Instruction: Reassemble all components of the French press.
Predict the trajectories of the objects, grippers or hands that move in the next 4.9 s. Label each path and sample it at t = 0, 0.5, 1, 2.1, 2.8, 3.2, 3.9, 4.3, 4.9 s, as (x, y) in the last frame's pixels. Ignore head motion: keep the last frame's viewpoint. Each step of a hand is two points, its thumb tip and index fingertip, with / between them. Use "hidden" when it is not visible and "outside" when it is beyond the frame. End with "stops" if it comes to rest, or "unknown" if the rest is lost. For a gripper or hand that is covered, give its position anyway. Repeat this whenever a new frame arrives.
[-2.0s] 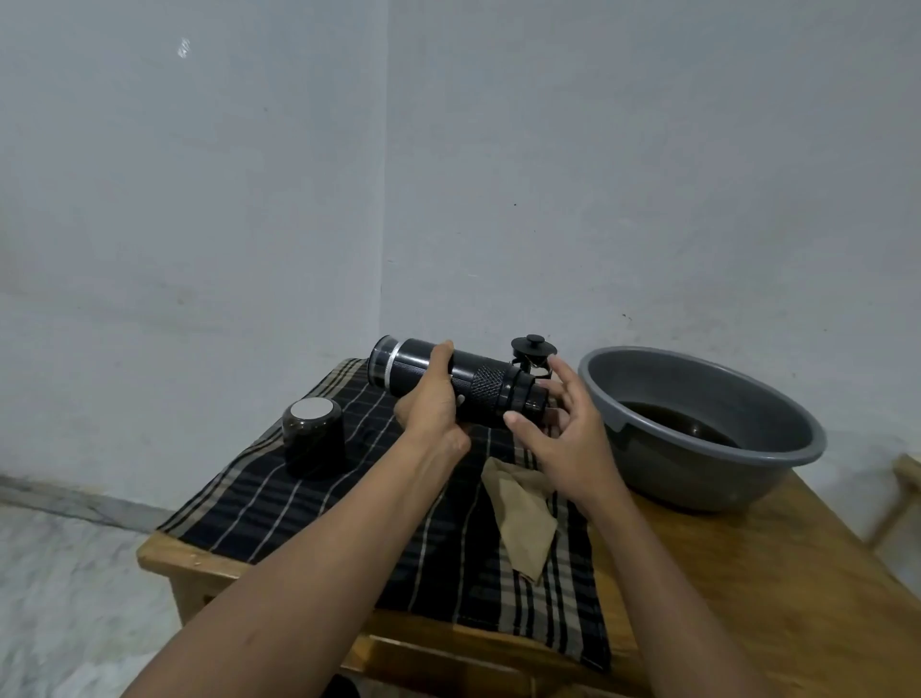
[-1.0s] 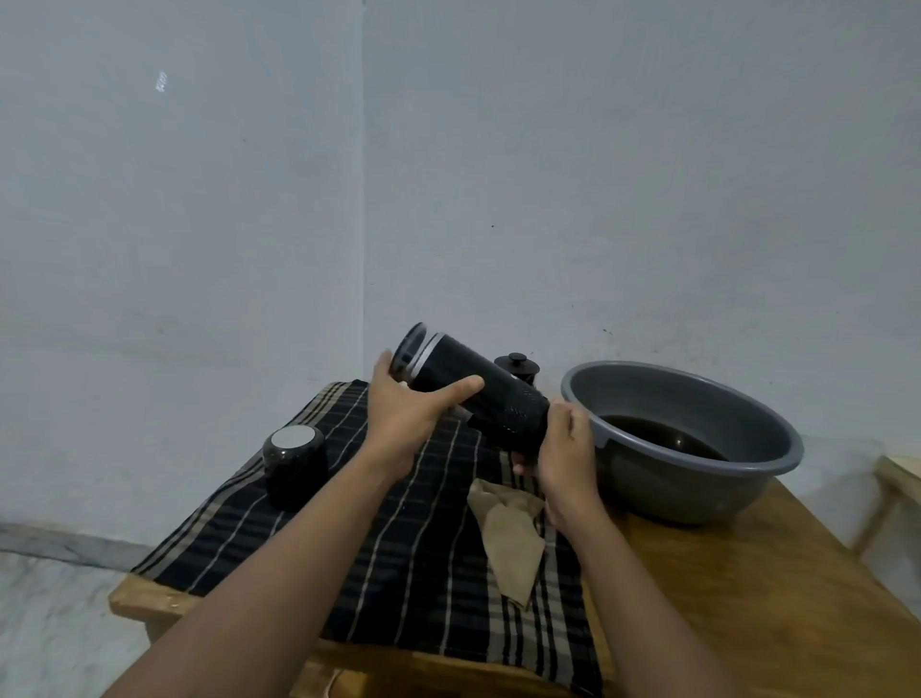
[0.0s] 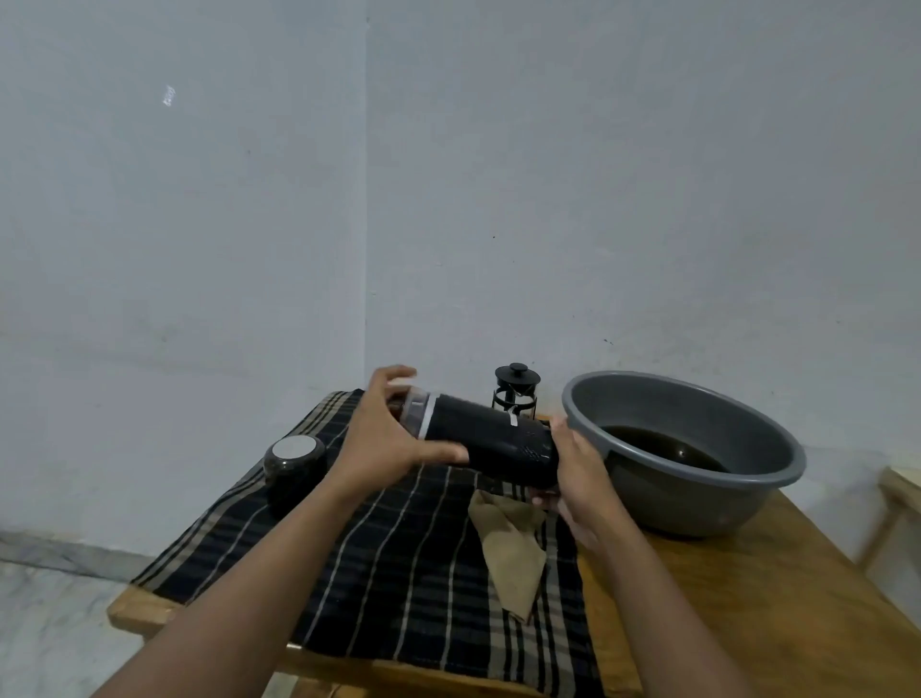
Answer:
black cylindrical coffee maker body: (482, 436) (418, 419) (400, 424) stops
dark translucent cup with white base: (294, 472) (294, 472) (294, 472) (402, 460) (485, 471) (489, 453) (489, 452) (505, 460) (485, 447)
tan wiping cloth: (511, 551) (511, 551) (511, 551) (442, 495) (487, 518) (514, 531) (516, 452) (533, 415) (516, 478)
left hand: (464, 457)/(418, 372) (453, 404)/(408, 341) (434, 407)/(386, 345) (400, 421)/(419, 448) (492, 407)/(503, 437) (508, 423)/(490, 394) (489, 379)/(473, 394) (516, 375)/(514, 442) (477, 382)/(499, 413)
right hand: (556, 416)/(532, 431) (401, 464)/(433, 410) (391, 468)/(424, 418) (443, 479)/(432, 446) (428, 512)/(435, 482) (523, 429)/(479, 443) (528, 415)/(500, 398) (536, 422)/(515, 393) (539, 441)/(520, 429)

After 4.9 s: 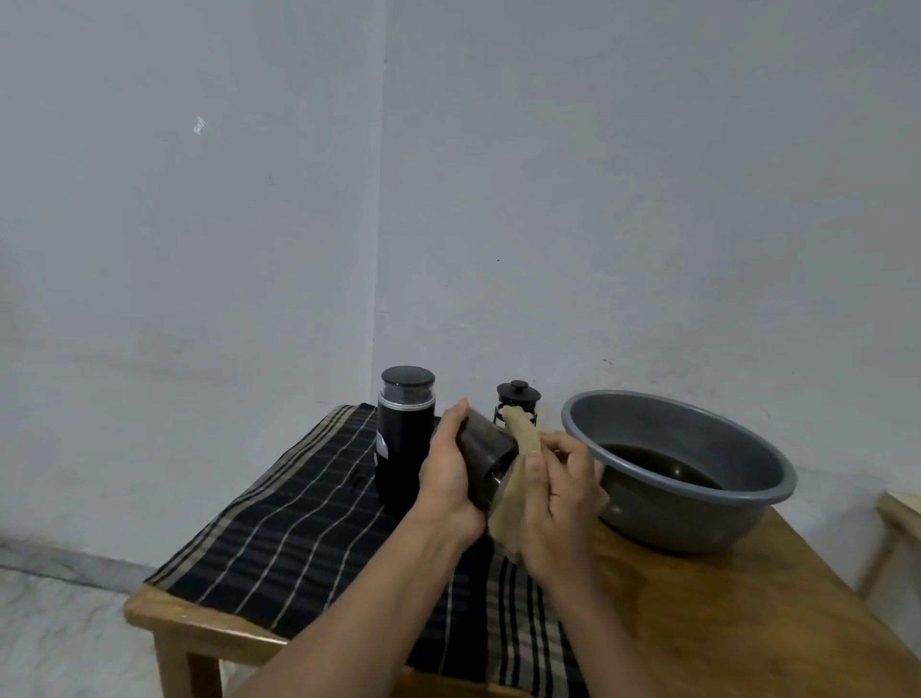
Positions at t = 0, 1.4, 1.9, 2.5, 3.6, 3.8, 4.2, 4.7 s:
black cylindrical coffee maker body: (404, 438) (404, 438) (384, 420) (385, 425) (404, 431) (414, 421) (418, 430) (427, 367)
dark translucent cup with white base: (485, 456) (490, 482) (501, 480) (482, 468) (484, 491) (484, 497) (467, 510) (425, 436)
tan wiping cloth: (514, 486) (555, 589) stops
left hand: (478, 396)/(499, 426) (516, 495)/(466, 419) (419, 415)/(391, 418) (408, 404)/(406, 426) (436, 416)/(425, 428) (431, 416)/(429, 423) (449, 411)/(435, 415) (455, 363)/(422, 347)
right hand: (536, 452)/(519, 441) (464, 539)/(492, 438) (475, 493)/(512, 452) (477, 456)/(489, 448) (451, 531)/(483, 453) (464, 543)/(475, 502) (438, 554)/(463, 516) (420, 422)/(446, 374)

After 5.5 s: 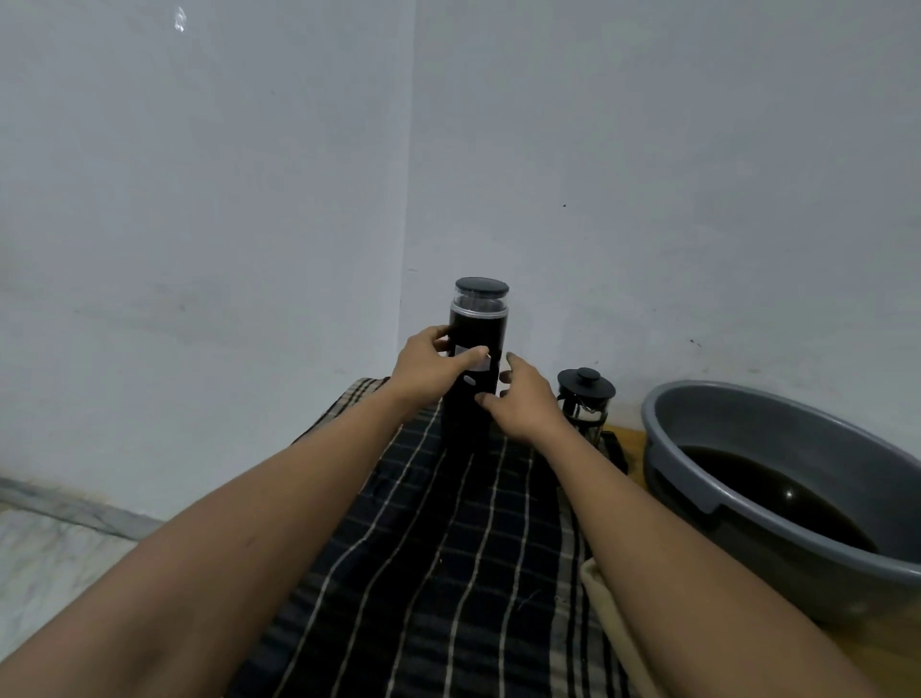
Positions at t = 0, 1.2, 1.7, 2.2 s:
black cylindrical coffee maker body: (476, 345) (489, 376) stops
dark translucent cup with white base: (465, 423) (480, 462) stops
tan wiping cloth: (610, 616) (661, 583) outside outside
left hand: (485, 350)/(457, 328) (746, 545)/(739, 515) outside/(815, 668) outside
right hand: (479, 394)/(503, 358) (783, 534)/(765, 534) outside outside

